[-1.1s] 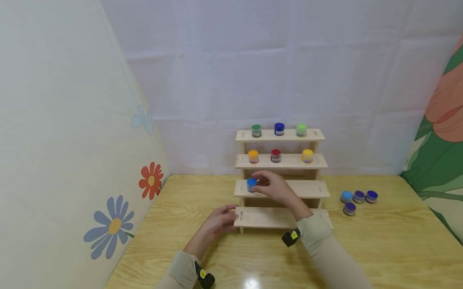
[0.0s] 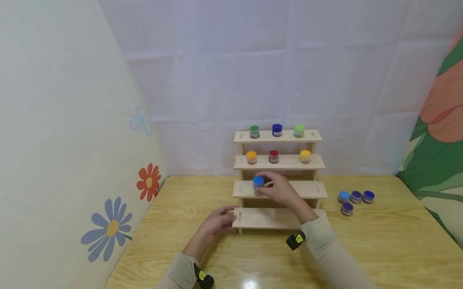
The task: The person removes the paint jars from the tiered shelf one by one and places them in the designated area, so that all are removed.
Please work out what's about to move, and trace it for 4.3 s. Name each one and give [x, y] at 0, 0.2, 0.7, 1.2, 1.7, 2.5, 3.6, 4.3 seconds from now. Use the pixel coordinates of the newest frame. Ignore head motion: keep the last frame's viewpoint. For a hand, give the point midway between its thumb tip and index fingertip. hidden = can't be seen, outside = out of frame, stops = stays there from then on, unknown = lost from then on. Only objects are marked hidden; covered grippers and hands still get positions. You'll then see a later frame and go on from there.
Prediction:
blue paint jar: [258, 183] [268, 183] [289, 183] [305, 185] [325, 188] [355, 197] [362, 208] [361, 209]
right hand: [241, 182] [249, 182] [270, 181] [286, 182] [306, 184] [333, 193] [343, 203] [342, 205]

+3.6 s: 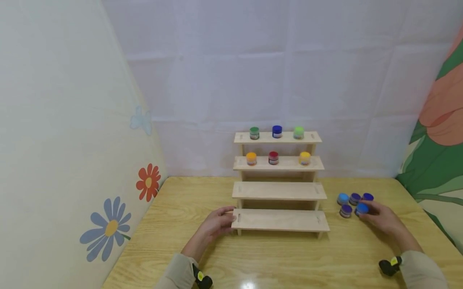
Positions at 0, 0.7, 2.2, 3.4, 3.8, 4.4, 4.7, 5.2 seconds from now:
yellow paint jar: [305, 158] [305, 158] [305, 158] [305, 157] [314, 159] [334, 169] [344, 174] [360, 184]
right hand: [342, 205] [341, 206] [297, 156] [287, 155] [295, 157] [313, 166] [324, 171] [341, 180]

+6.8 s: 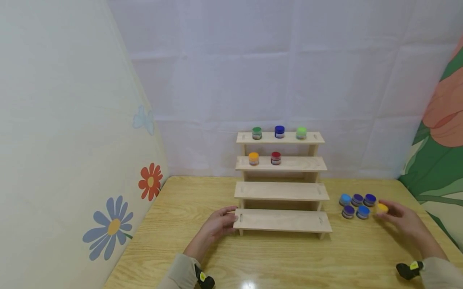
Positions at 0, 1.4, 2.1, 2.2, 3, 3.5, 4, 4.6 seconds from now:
right hand: [361, 205] [360, 196] [319, 171] [314, 169] [284, 161] [274, 158] [267, 154] [261, 153]

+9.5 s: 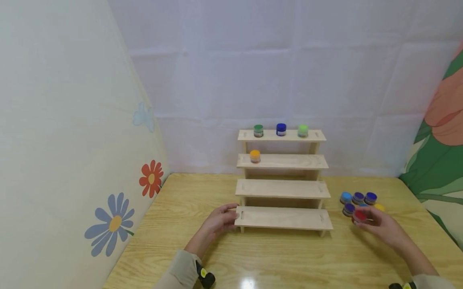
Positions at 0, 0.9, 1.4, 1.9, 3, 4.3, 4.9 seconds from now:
red paint jar: [360, 217] [356, 225] stops
right hand: [337, 215] [335, 223] [333, 224] [332, 201] [267, 160] [239, 151] [236, 154]

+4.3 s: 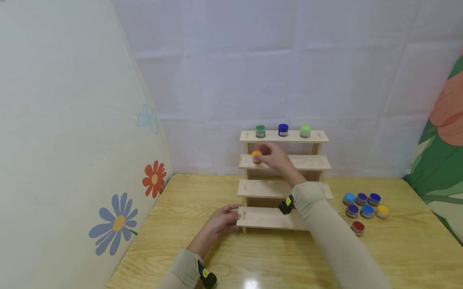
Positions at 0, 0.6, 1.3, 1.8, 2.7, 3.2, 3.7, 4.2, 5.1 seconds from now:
orange paint jar: [257, 157] [257, 156] [271, 158] [295, 164] [341, 184] [361, 197] [373, 207] [377, 215] [374, 225]
right hand: [241, 151] [239, 155] [251, 156] [276, 162] [320, 182] [340, 193] [352, 204] [357, 212] [352, 220]

